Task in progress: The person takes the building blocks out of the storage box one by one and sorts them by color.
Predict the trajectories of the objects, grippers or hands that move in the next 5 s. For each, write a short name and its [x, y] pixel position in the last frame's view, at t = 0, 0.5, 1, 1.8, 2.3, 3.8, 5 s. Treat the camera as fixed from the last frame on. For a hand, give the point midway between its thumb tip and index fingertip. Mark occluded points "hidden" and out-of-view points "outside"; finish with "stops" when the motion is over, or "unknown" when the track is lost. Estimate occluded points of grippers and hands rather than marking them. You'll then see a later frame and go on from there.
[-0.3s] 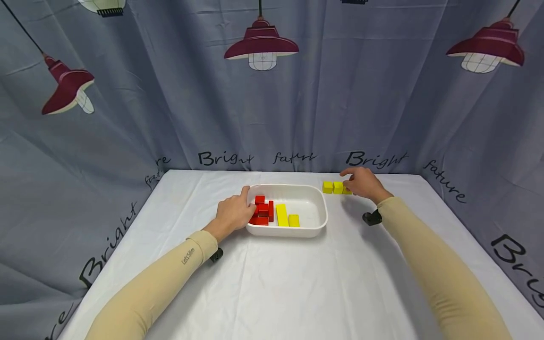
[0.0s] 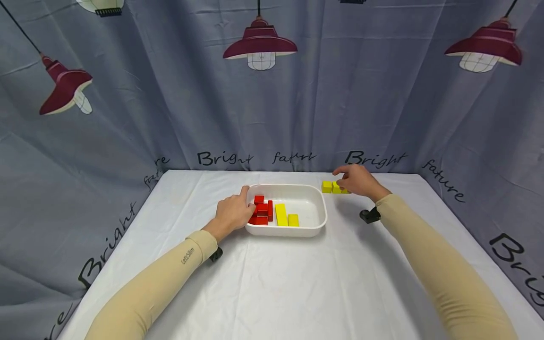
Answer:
short yellow rectangular block: [293, 220] [293, 220] [293, 220] [293, 220] [293, 220] [290, 218] [295, 206]
right hand: [342, 180] [329, 184] [315, 191] [297, 206] [297, 216] [302, 214] [307, 204]

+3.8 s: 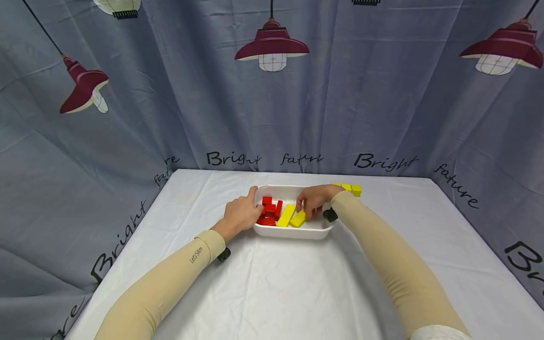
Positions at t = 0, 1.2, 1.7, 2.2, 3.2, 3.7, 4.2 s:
short yellow rectangular block: [298, 219] [303, 208] [313, 196] [327, 187] [344, 194] [342, 200] [342, 199]
right hand: [310, 216] [316, 206] [326, 196] [341, 188] [356, 196] [354, 201] [356, 200]

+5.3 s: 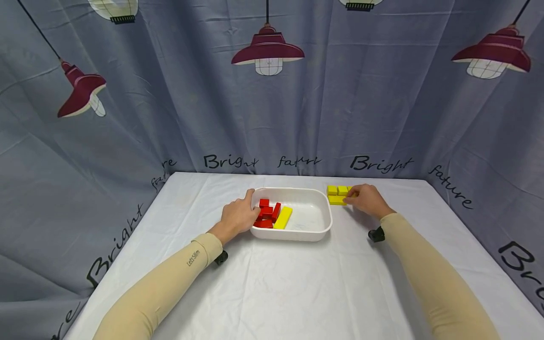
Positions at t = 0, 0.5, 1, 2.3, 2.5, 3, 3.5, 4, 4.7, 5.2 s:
long yellow rectangular block: [283, 218] [283, 218] [283, 218] [283, 218] [283, 218] [282, 217] [282, 218] [284, 219] [296, 212] [313, 197]
right hand: [352, 200] [342, 197] [330, 193] [297, 201] [297, 203] [292, 210] [294, 212] [298, 214] [312, 205] [331, 195]

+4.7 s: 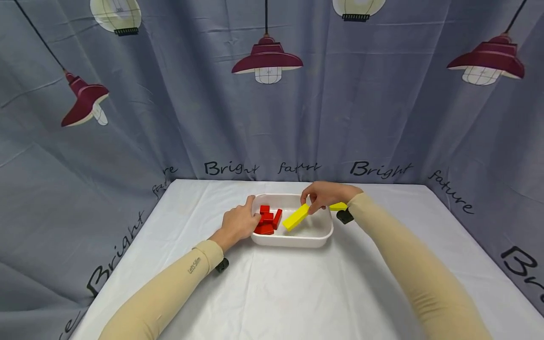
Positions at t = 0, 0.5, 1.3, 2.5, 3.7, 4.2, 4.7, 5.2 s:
long yellow rectangular block: [296, 217] [313, 202] [340, 196] [367, 208] stops
right hand: [312, 211] [330, 200] [358, 195] [386, 210] [385, 207] [385, 207] [381, 201] [358, 198]

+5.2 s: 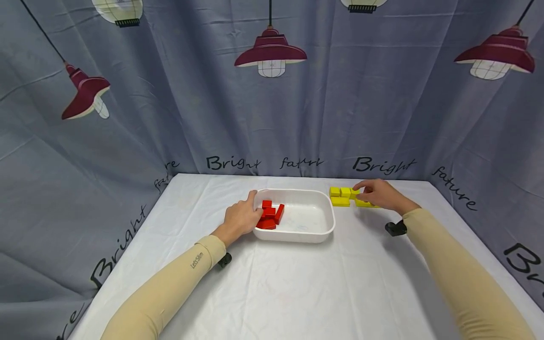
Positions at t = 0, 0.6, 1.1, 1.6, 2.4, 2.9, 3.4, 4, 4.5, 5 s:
flat red rectangular block: [280, 213] [280, 213] [280, 213] [280, 213] [280, 213] [281, 216] [284, 216] [291, 206] [301, 201] [315, 196]
right hand: [361, 194] [334, 196] [311, 199] [298, 203] [290, 209] [291, 212] [295, 211] [304, 203] [315, 198] [330, 194]

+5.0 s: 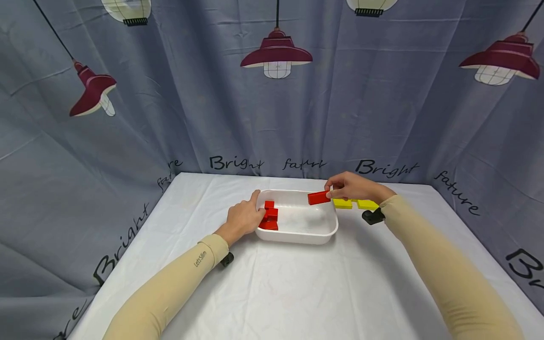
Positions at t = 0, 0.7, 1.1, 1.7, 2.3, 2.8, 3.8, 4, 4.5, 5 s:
flat red rectangular block: [319, 197] [342, 201] [351, 206] [352, 220] [348, 225] stops
right hand: [334, 196] [357, 201] [365, 207] [366, 219] [362, 225] [357, 224] [358, 218] [355, 214] [345, 207] [330, 204]

